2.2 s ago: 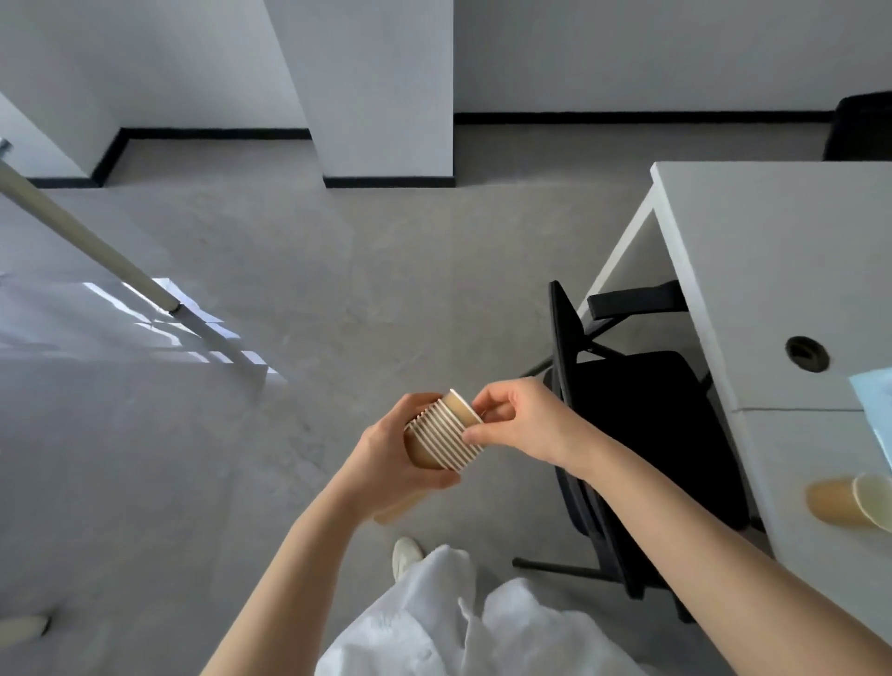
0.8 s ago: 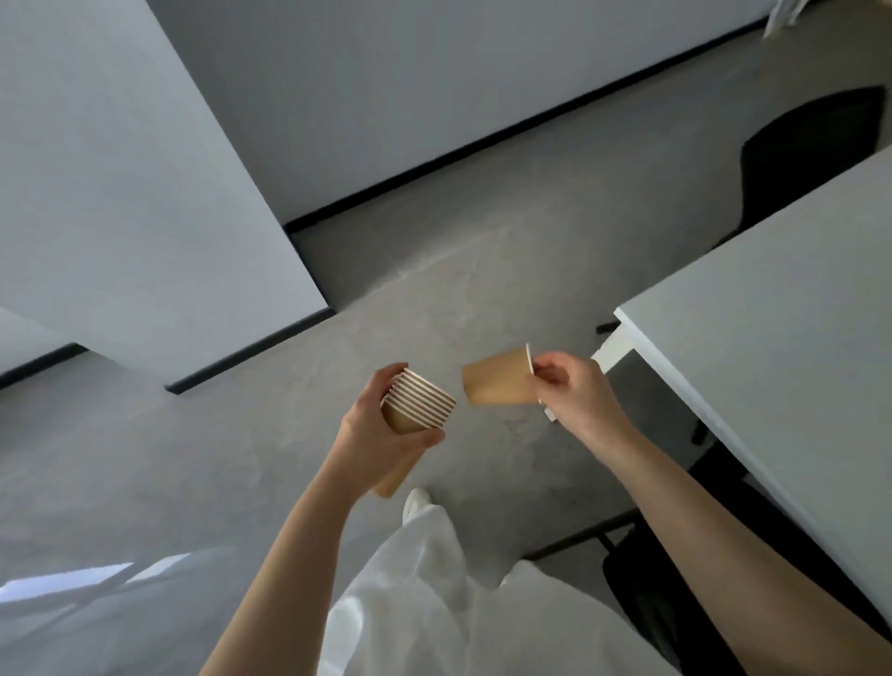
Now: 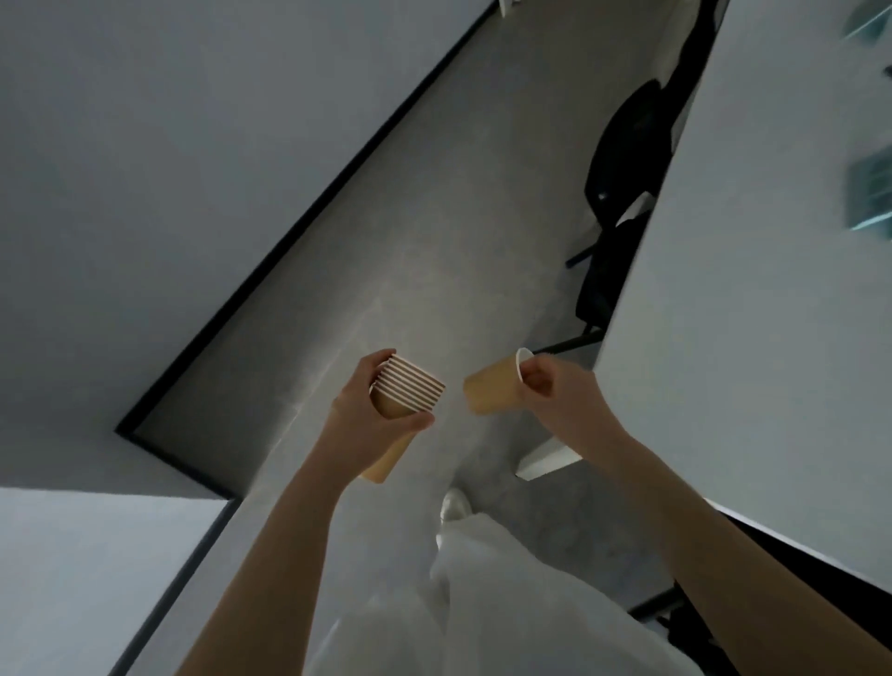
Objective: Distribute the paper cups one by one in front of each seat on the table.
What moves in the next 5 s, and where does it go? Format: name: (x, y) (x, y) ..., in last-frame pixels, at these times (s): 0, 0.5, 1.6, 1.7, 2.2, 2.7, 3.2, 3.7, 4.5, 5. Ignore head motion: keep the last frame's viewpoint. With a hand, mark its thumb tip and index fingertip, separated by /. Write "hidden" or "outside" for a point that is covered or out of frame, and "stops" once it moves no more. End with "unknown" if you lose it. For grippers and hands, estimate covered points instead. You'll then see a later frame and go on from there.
stack of brown paper cups: (399, 410) (452, 237) (632, 112) (635, 111) (631, 94) (580, 40) (556, 0) outside outside outside
brown paper cup: (498, 385) (547, 256) (748, 184) (744, 185) (748, 188) (748, 188) (748, 188) hidden hidden hidden
left hand: (433, 416)/(398, 350) (474, 247)/(459, 197) (642, 128)/(650, 88) (646, 126)/(653, 89) (643, 107)/(649, 76) (584, 51)/(597, 29) (559, 8)/outside outside outside outside
right hand: (520, 382)/(519, 377) (564, 243)/(565, 241) (760, 170)/(755, 170) (755, 169)/(750, 169) (707, 98)/(705, 93) (602, 34)/(598, 31) outside outside outside outside

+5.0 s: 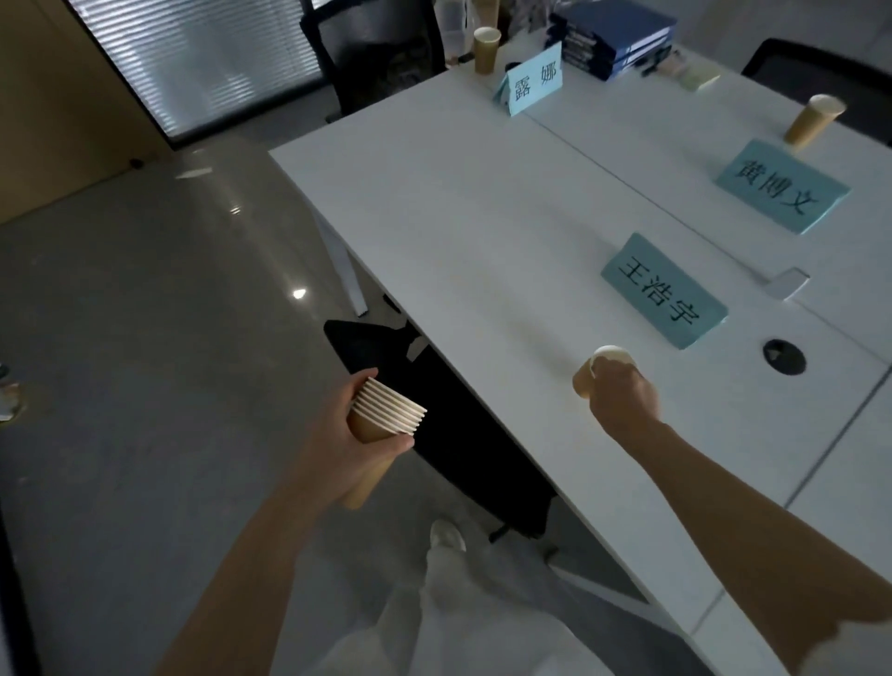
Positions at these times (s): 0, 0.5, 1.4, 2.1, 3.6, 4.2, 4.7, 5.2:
stack of brown paper cups: (378, 429) (384, 391) (217, 313) (193, 196) (380, 104) (420, 170) (403, 176) (405, 141)
left hand: (409, 444)/(382, 377) (415, 376)/(391, 316) (157, 283)/(137, 230) (136, 121)/(139, 99) (355, 11)/(357, 15) (416, 103)/(424, 101) (408, 110)/(421, 114) (406, 76)/(417, 76)
right hand: (602, 383)/(598, 374) (524, 312)/(527, 307) (148, 245)/(144, 243) (157, 107)/(150, 110) (337, 42)/(356, 55) (395, 119)/(412, 133) (397, 139)/(407, 149) (385, 82)/(392, 80)

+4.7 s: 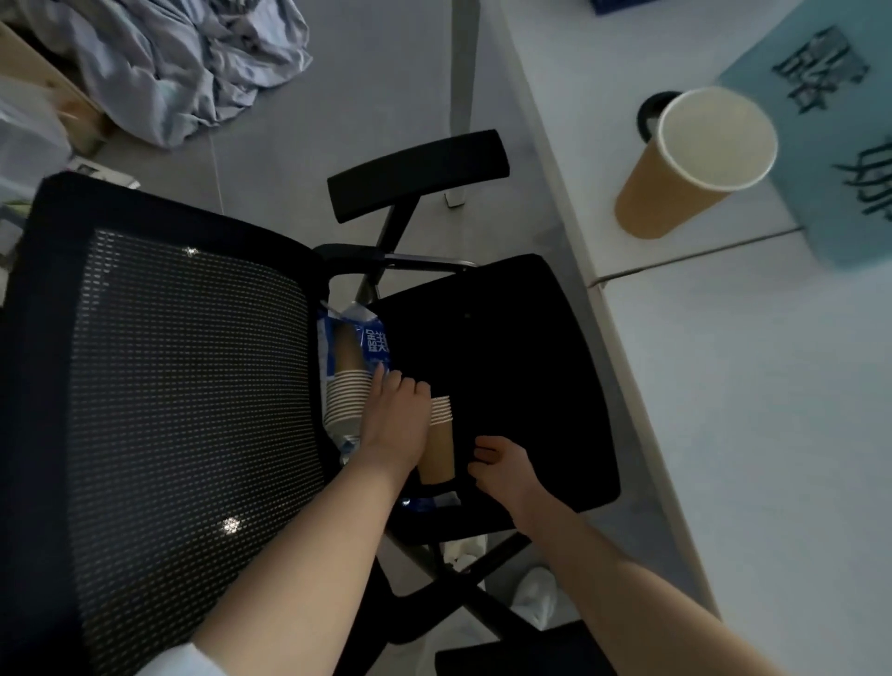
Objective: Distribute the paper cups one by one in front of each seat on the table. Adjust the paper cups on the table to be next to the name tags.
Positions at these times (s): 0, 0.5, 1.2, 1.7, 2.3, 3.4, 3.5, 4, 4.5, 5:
brown paper cup: (695, 162) (695, 162) (695, 162) (724, 163) outside outside outside outside outside hidden
left hand: (408, 409)/(422, 381) (467, 432)/(469, 392) (723, 445)/(715, 359) (715, 446)/(713, 358) (790, 456)/(715, 364) (878, 659)/(859, 610) outside outside outside outside
right hand: (470, 469)/(480, 444) (600, 567)/(582, 529) (716, 232)/(763, 149) (695, 209)/(746, 139) outside outside outside unknown

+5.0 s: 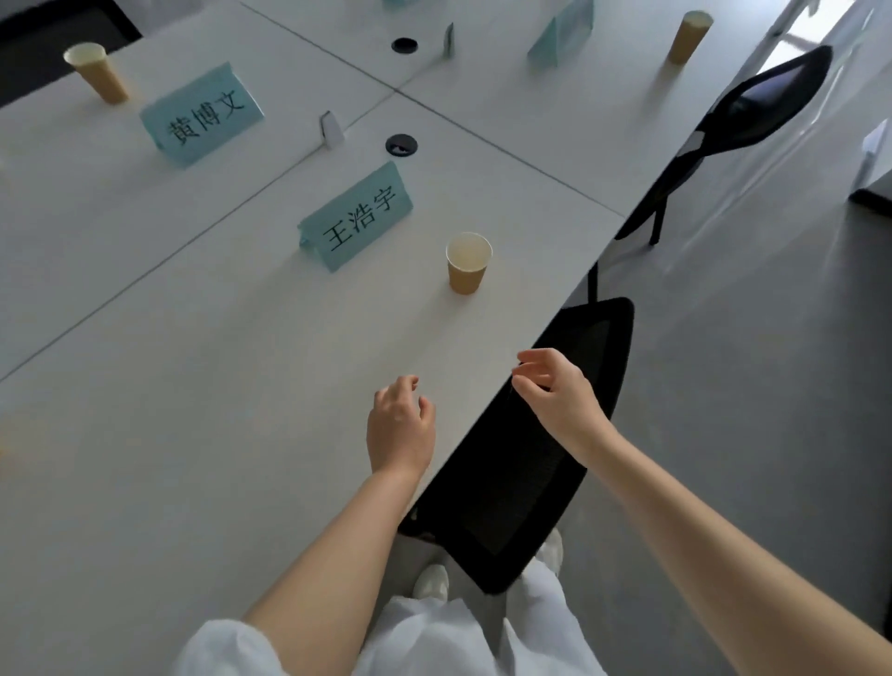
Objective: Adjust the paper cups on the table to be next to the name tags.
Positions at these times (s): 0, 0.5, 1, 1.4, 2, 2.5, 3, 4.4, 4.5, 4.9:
brown paper cup: (468, 263) (468, 263) (470, 251) (456, 180) (418, 166) (421, 169) (421, 169) hidden hidden hidden
left hand: (418, 398)/(414, 383) (451, 339)/(423, 319) (451, 323)/(422, 319) (445, 290)/(415, 278) (442, 292)/(414, 276) (447, 291)/(420, 282) (601, 230)/(589, 221) (683, 83)/(665, 79) (682, 81)/(661, 74) (690, 82)/(665, 77)
right hand: (517, 375)/(519, 354) (499, 283)/(503, 243) (472, 271)/(474, 240) (451, 191)/(464, 172) (418, 182)/(426, 162) (528, 220)/(524, 208) (699, 185)/(688, 179) (735, 24)/(730, 16) (729, 26)/(720, 15) (716, 39)/(693, 16)

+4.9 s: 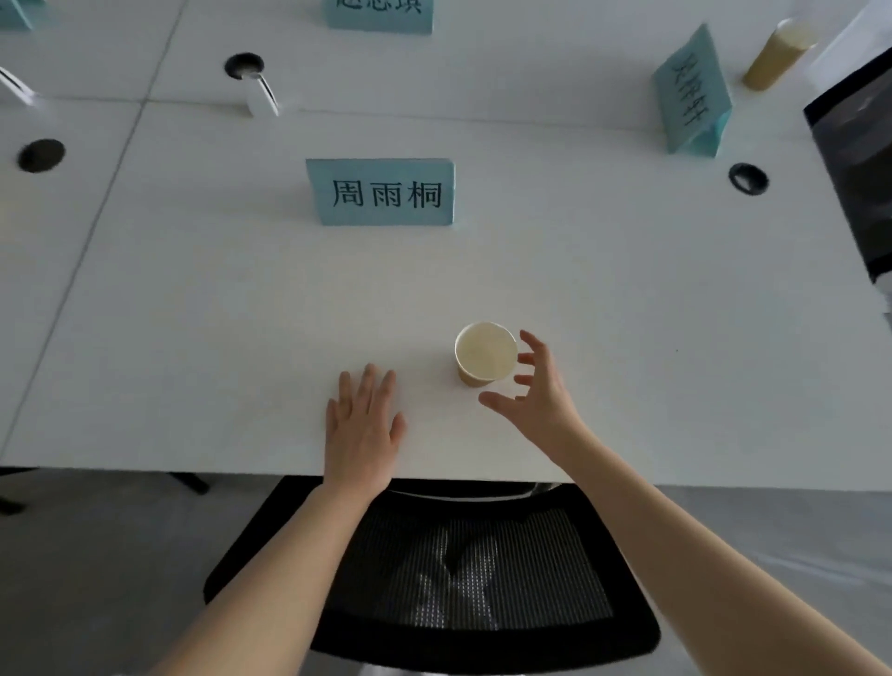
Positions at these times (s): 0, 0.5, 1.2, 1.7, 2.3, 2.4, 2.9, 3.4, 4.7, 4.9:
brown paper cup: (484, 355) (491, 339) (490, 196) stops
left hand: (396, 409)/(383, 367) (396, 405)/(384, 373) (407, 323)/(390, 291) (411, 323)/(390, 292) (548, 400)/(542, 375) (624, 426)/(619, 404) outside outside outside outside
right hand: (479, 398)/(520, 334) (475, 361)/(503, 323) (471, 208)/(502, 194) (496, 247)/(518, 221) (707, 435)/(703, 411) (784, 472)/(777, 443) outside outside outside outside

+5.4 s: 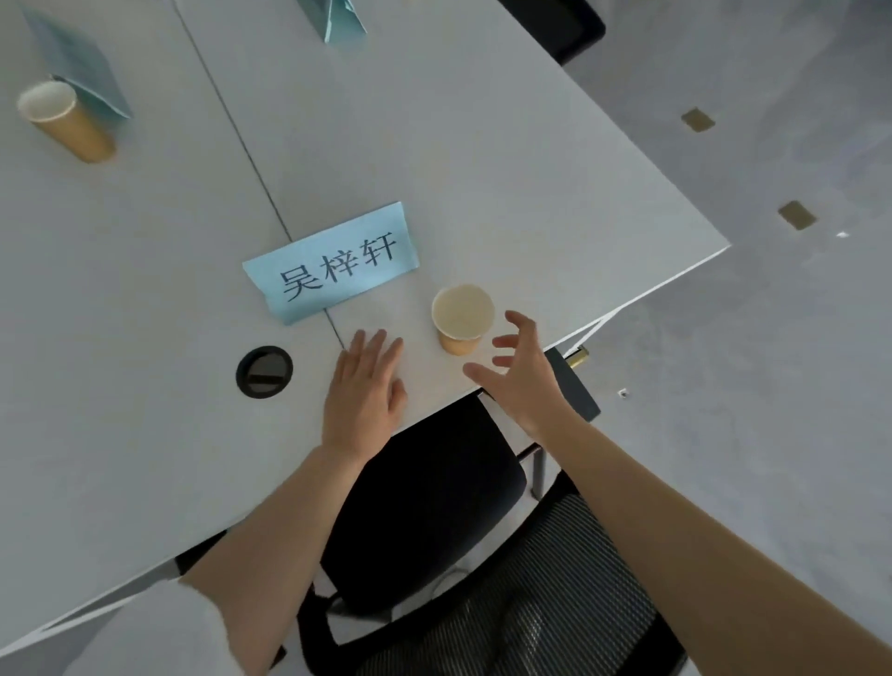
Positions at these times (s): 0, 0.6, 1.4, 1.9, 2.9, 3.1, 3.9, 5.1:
brown paper cup: (461, 319) (446, 220) (428, 229) stops
left hand: (394, 382)/(392, 346) (408, 369)/(402, 331) (413, 371)/(401, 339) (778, 415)/(772, 389) (832, 139)/(818, 130) (813, 96)/(800, 93) outside outside
right hand: (464, 362)/(504, 310) (424, 240)/(466, 206) (538, 380)/(541, 346) outside outside outside/(890, 70) outside outside

